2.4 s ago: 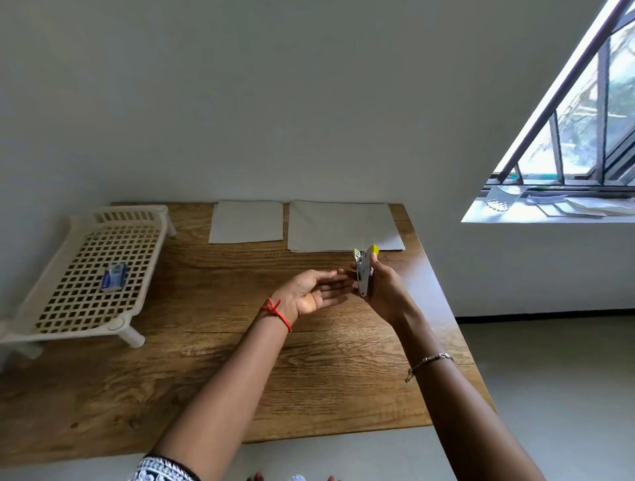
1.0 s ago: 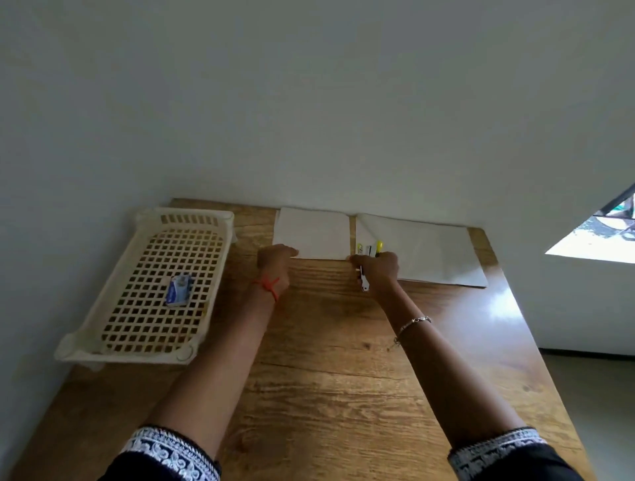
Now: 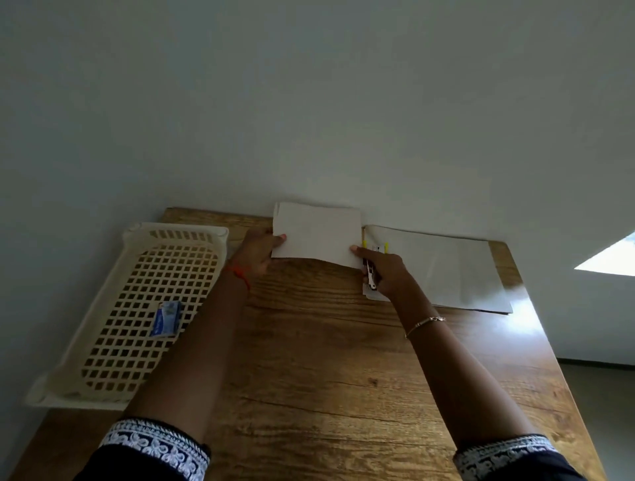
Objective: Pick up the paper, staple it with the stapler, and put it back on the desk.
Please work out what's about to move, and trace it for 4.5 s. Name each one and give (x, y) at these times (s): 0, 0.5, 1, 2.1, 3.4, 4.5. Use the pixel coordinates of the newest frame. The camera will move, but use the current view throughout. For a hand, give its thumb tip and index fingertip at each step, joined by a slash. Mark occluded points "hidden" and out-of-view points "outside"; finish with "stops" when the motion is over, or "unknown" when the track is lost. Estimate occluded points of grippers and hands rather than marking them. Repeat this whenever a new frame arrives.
metal stapler with yellow tips: (372, 266) (408, 282) (453, 354) (532, 346) (502, 333) (506, 343)
small stack of white paper: (317, 234) (343, 250) (367, 301) (471, 318) (460, 291) (467, 287)
left hand: (288, 236)/(287, 234) (311, 269)/(314, 248) (327, 303)/(336, 291) (410, 328)/(403, 303) (423, 298)/(412, 286) (426, 304)/(422, 290)
right hand: (349, 249)/(359, 257) (376, 274)/(387, 274) (436, 322)/(417, 323) (493, 319)/(503, 327) (481, 296)/(482, 297) (484, 304)/(493, 306)

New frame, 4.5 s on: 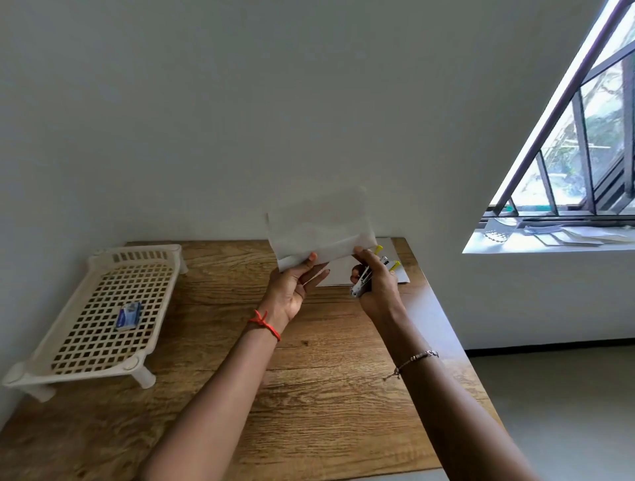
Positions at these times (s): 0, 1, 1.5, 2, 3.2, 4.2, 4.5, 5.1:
metal stapler with yellow tips: (370, 275) (380, 271) (356, 283) (353, 273) (356, 283) (362, 283) (367, 286) (380, 297)
small stack of white paper: (320, 227) (332, 227) (332, 233) (336, 236) (342, 250) (350, 242) (344, 242) (343, 250)
left hand: (317, 259)/(312, 248) (335, 254)/(328, 247) (333, 251)/(327, 250) (336, 250)/(328, 247) (354, 256)/(352, 261) (348, 257)/(349, 261) (344, 255)/(349, 262) (344, 270)/(334, 267)
right hand: (352, 252)/(358, 252) (362, 249)/(361, 253) (356, 259)/(339, 272) (351, 249)/(332, 261) (347, 263)/(345, 271) (358, 254)/(346, 268) (352, 257)/(349, 270) (364, 267)/(366, 277)

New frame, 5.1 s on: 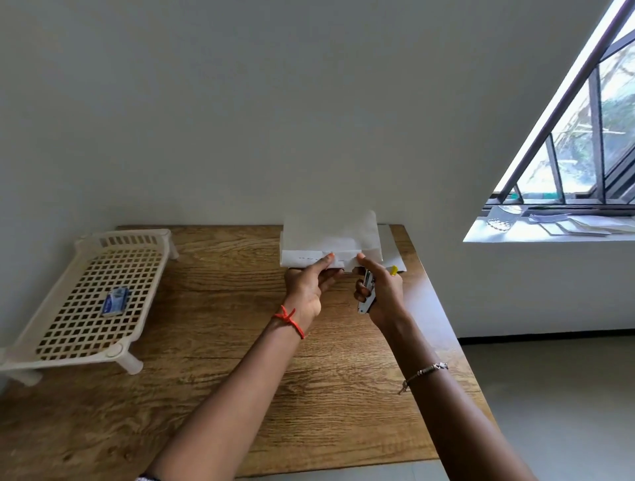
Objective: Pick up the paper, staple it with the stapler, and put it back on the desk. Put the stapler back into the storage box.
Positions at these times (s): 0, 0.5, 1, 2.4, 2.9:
metal stapler with yellow tips: (372, 288) (348, 280) (310, 259) (271, 240) (231, 260)
small stack of white paper: (331, 239) (292, 244) (248, 232) (218, 238) (218, 238)
left hand: (335, 258)/(326, 255) (286, 258)/(282, 256) (230, 251)/(228, 249) (253, 223)/(256, 229) (213, 246)/(217, 251)
right hand: (356, 256)/(359, 266) (327, 257)/(333, 260) (287, 253)/(299, 253) (265, 242)/(261, 231) (224, 273)/(227, 257)

